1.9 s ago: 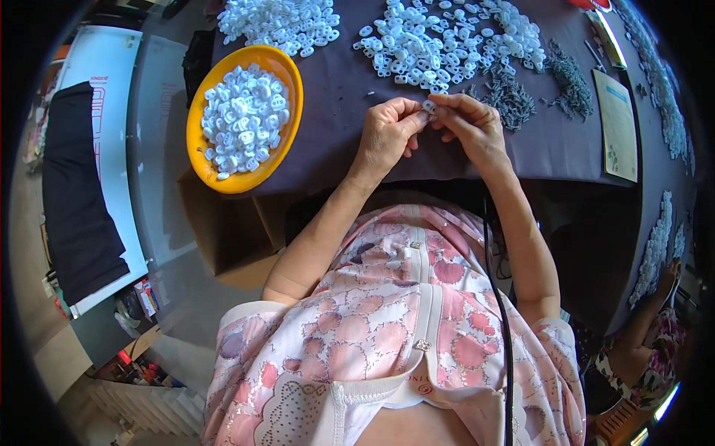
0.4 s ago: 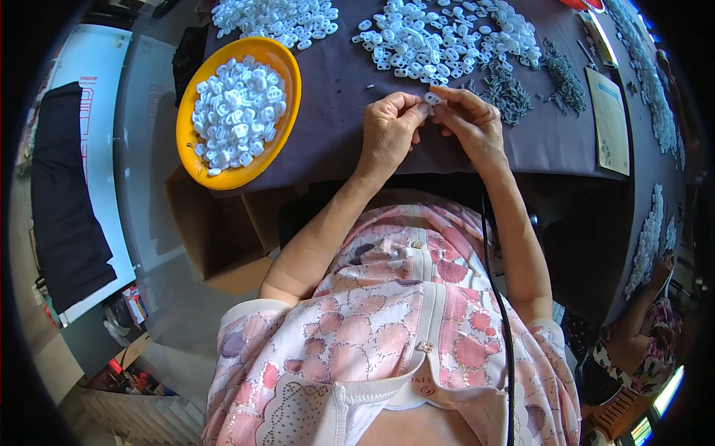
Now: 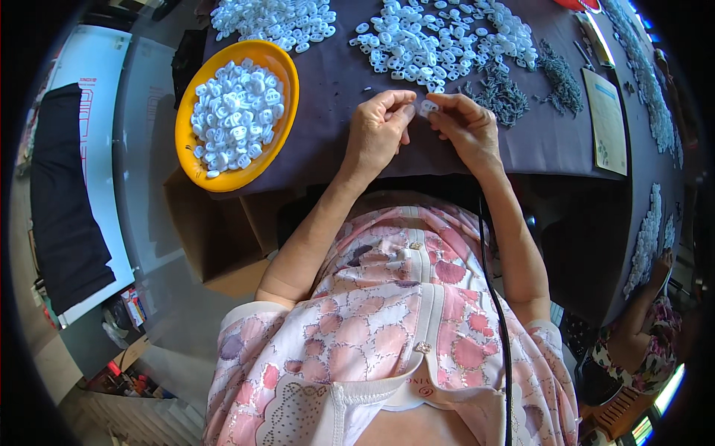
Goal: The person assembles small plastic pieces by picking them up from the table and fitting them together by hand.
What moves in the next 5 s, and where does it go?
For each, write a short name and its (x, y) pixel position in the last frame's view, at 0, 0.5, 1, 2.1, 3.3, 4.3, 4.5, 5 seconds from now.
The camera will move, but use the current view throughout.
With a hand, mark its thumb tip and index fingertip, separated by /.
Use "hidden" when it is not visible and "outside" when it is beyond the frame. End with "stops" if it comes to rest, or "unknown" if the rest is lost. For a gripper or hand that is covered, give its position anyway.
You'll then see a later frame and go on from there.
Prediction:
white oval plastic buckle: (427, 108) (424, 114) (424, 118) hidden (422, 122) (422, 124) (418, 119) (418, 117)
left hand: (416, 107)/(419, 101) (419, 112)/(419, 110) (419, 118)/(424, 113) (414, 120)/(417, 118) (416, 116)/(415, 125) (418, 121)/(415, 125) (413, 115)/(413, 123) (412, 110)/(412, 122)
right hand: (434, 114)/(428, 99) (429, 120)/(428, 111) (432, 124)/(426, 116) (431, 125)/(428, 119) (424, 134)/(424, 113) (432, 134)/(430, 117) (469, 110)/(468, 107) (461, 89)/(466, 91)

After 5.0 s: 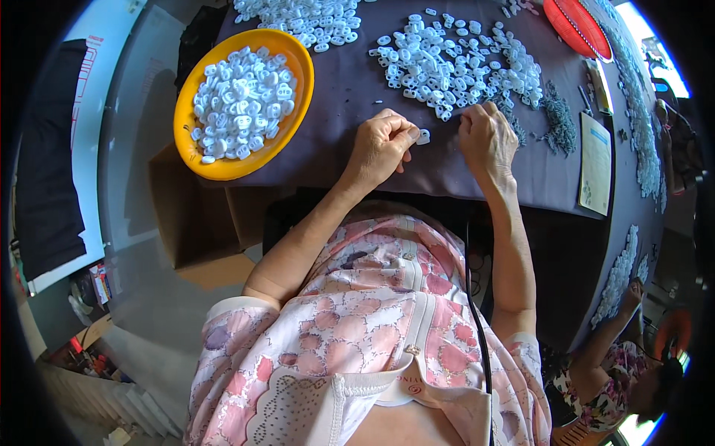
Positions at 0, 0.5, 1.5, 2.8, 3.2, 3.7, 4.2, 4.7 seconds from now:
left hand: (418, 129)/(415, 140) (415, 130)/(414, 139) (279, 93)/(279, 90) (478, 133)/(477, 137) (475, 137)/(474, 138) (474, 134)/(474, 137) (473, 132)/(474, 137) (408, 76)/(407, 78)
right hand: (466, 116)/(470, 119) (475, 117)/(476, 117) (466, 120)/(467, 119) (482, 139)/(483, 135) (481, 141)/(478, 140) (480, 140)/(478, 136) (488, 140)/(486, 128) (459, 144)/(459, 142)

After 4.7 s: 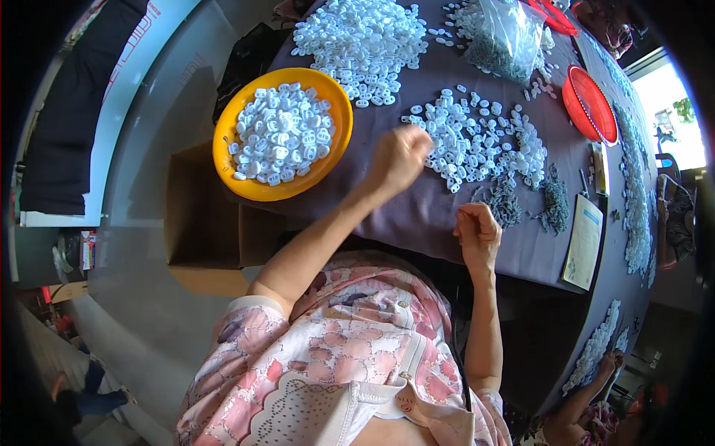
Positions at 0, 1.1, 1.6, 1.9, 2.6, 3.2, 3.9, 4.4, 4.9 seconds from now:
small white plastic insert: hidden (426, 182) (437, 199) (436, 200) (436, 204) (434, 199) stops
left hand: (429, 146)/(427, 148) (424, 184)/(429, 176) (436, 196)/(439, 195) (436, 197)/(439, 196) (436, 200)/(438, 199) (438, 201)/(440, 200) (430, 190)/(429, 187) stops
right hand: (461, 214)/(461, 212) (456, 210)/(456, 207) (446, 204)/(445, 202) (445, 205)/(444, 203) (441, 206)/(439, 204) (440, 208)/(439, 207) (464, 170)/(467, 168) (449, 194)/(451, 186) (446, 195)/(448, 187)

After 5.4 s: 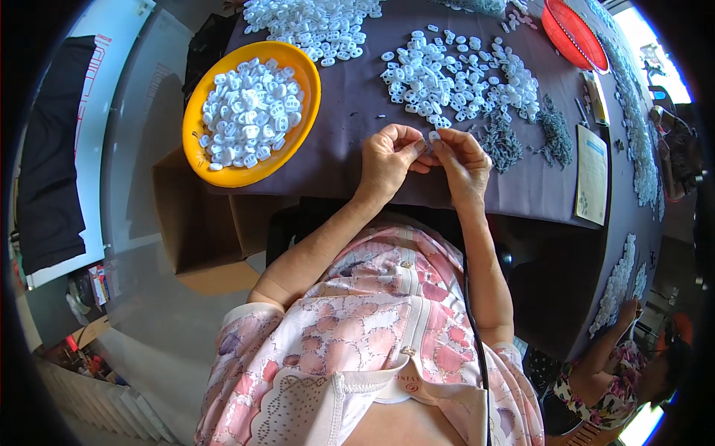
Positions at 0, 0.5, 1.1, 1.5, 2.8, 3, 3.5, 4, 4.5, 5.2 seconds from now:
white oval plastic buckle: (435, 137) (432, 139) (438, 152) (438, 162) hidden hidden hidden (434, 162) (434, 160) hidden
left hand: (424, 140)/(422, 138) (425, 138)/(425, 138) (434, 155)/(431, 152) (427, 156)/(434, 153) (428, 160)/(431, 159) (428, 160)/(430, 159) (426, 157)/(428, 156) (431, 151)/(429, 158) (431, 159)/(428, 158) (282, 114)/(279, 108)
right hand: (437, 142)/(437, 132) (433, 146)/(434, 136) (444, 157)/(443, 148) (444, 166)/(442, 157) (446, 168)/(442, 159) (447, 169)/(442, 160) (443, 168)/(441, 157) (435, 172)/(440, 152) (435, 171)/(439, 155) (475, 133)/(471, 129)

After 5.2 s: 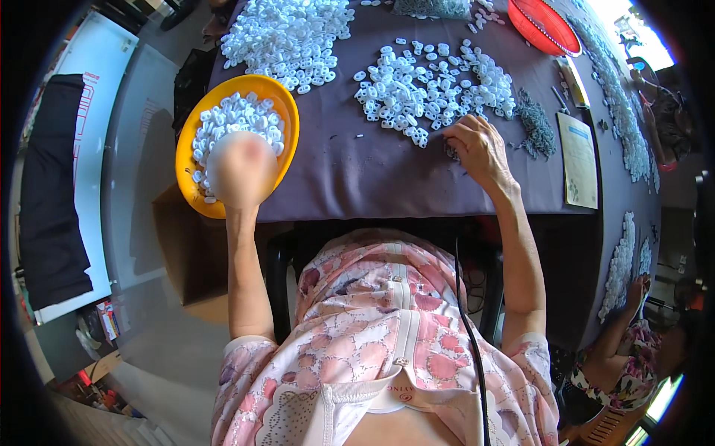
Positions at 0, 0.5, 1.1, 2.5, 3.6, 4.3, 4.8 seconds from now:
left hand: (266, 145)/(263, 139) (399, 139)/(397, 138) (439, 123)/(436, 124) (431, 150)/(432, 155) (423, 160)/(423, 166) (421, 159)/(421, 164) unknown
right hand: (454, 139)/(449, 136) (458, 136)/(454, 133) (465, 142)/(465, 136) (463, 171)/(464, 163) outside outside outside/(582, 430)

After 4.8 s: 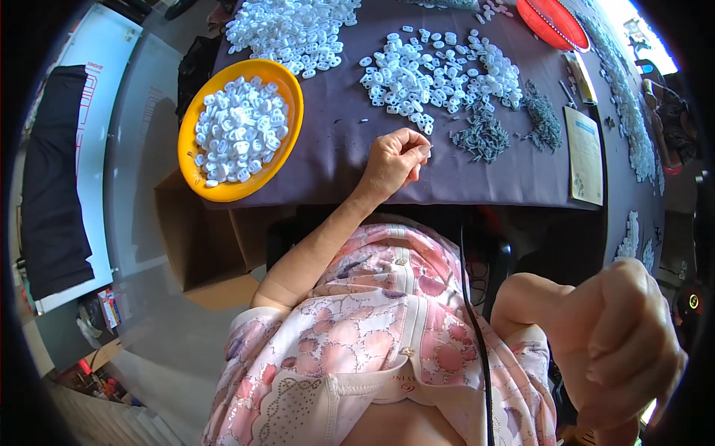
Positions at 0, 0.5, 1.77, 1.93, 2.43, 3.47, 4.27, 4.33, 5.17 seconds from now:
small white plastic insert: (430, 147) (431, 146) (420, 148) stops
right hand: (583, 445)/(590, 424) (610, 322)/(616, 289) (430, 149)/(429, 151) stops

